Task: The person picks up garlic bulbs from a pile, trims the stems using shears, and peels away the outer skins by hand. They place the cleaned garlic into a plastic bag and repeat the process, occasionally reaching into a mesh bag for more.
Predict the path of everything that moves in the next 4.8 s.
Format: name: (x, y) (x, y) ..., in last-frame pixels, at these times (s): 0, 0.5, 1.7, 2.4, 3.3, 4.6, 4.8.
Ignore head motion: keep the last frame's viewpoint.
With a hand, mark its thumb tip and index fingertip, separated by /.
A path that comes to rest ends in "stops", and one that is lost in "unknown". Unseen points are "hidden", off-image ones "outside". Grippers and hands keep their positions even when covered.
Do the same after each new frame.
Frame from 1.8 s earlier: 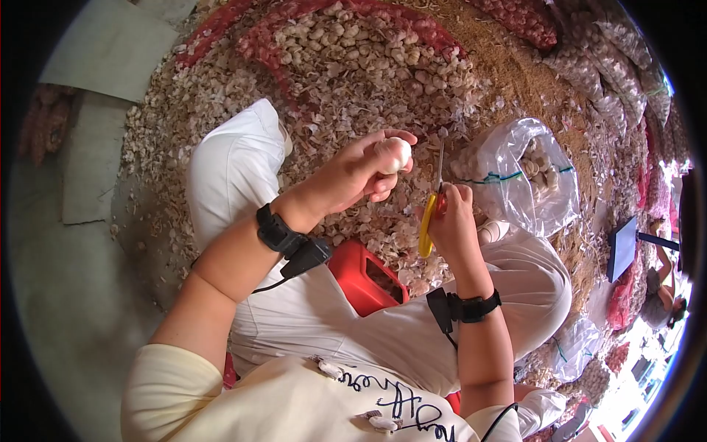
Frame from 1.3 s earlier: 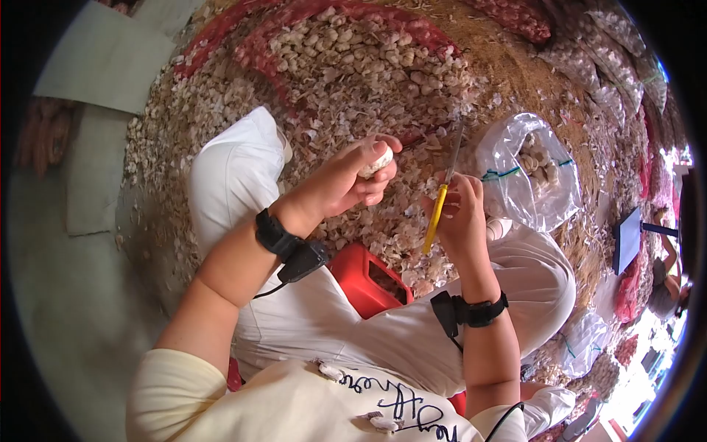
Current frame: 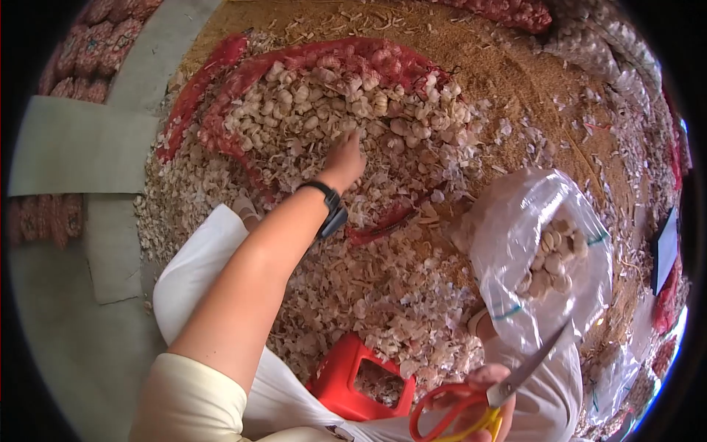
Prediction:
yellow and red handled shears: (492, 400) (486, 319) outside outside (324, 427) (376, 383) (289, 335)
large pinkish garlic bulb: hidden (377, 119) (380, 225) (283, 377) (282, 368) (255, 333) (272, 343)
left hand: (361, 154)/(357, 130) (377, 129)/(368, 112) (382, 229)/(378, 201) (279, 394)/(295, 355) (307, 400)/(303, 360) (219, 315)/(265, 315) (238, 329)/(286, 323)
right hand: outside/(465, 374) (463, 377)/(463, 349) (467, 438)/(459, 372) (344, 406)/(357, 389) (335, 392)/(348, 373) (392, 351)/(403, 332) (361, 351)/(376, 318)

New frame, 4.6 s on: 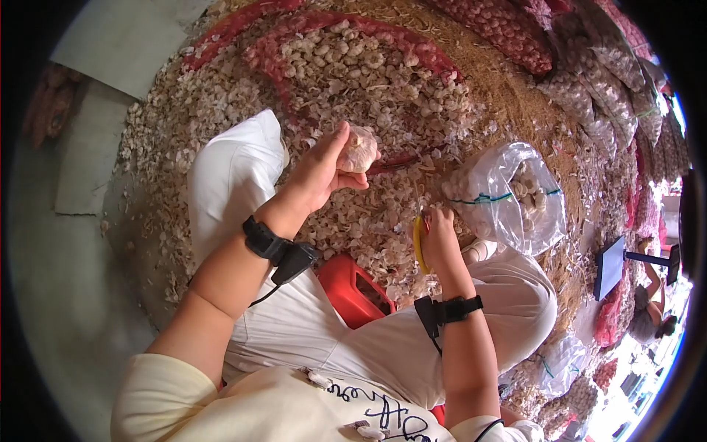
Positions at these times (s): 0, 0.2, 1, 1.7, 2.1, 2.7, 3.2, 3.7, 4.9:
yellow and red handled shears: (421, 234) (370, 163) stops
large pinkish garlic bulb: (356, 150) (367, 162) (400, 200) (406, 210) (428, 193) (400, 200) (395, 211) (404, 209) (398, 216)
left hand: (340, 122)/(369, 139) (355, 135)/(380, 151) (402, 203)/(404, 182) (405, 206)/(416, 186) (396, 213)/(402, 203) (402, 207)/(412, 179) (397, 184)/(410, 193) (409, 235)/(411, 183) (410, 245)/(417, 178)
right hand: (419, 226)/(429, 212) (407, 209)/(423, 183) (419, 204)/(417, 183) (416, 204)/(403, 205) (453, 195)/(431, 184) (401, 224)/(409, 187) (423, 224)/(410, 208) (416, 211)/(420, 188) (421, 207)/(417, 208)

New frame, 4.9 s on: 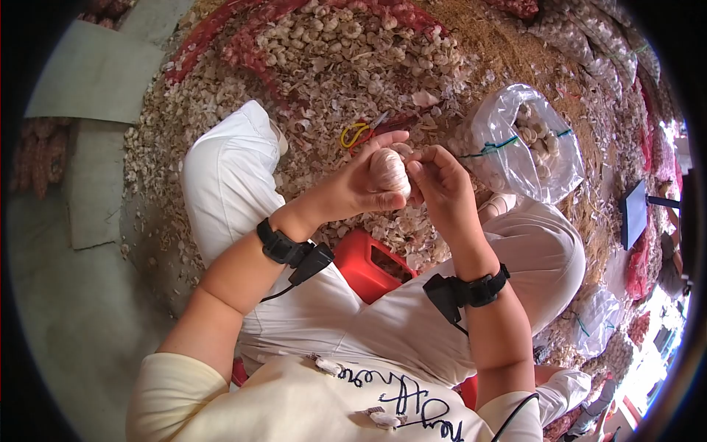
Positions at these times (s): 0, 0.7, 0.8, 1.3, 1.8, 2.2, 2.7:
large pinkish garlic bulb: (388, 176) (400, 191) (398, 186) (402, 159) (402, 157) (464, 150) hidden
left hand: (404, 205)/(403, 132) (399, 218)/(412, 134) (405, 219)/(410, 132) (393, 161)/(394, 127) (400, 174)/(398, 130) (384, 156)/(391, 137) (377, 168)/(385, 164)
right hand: (412, 162)/(409, 164) (411, 160)/(409, 157) (421, 156)/(417, 157) (423, 149)/(402, 140) (427, 149)/(433, 130) (490, 143)/(465, 139) (511, 150)/(498, 129)

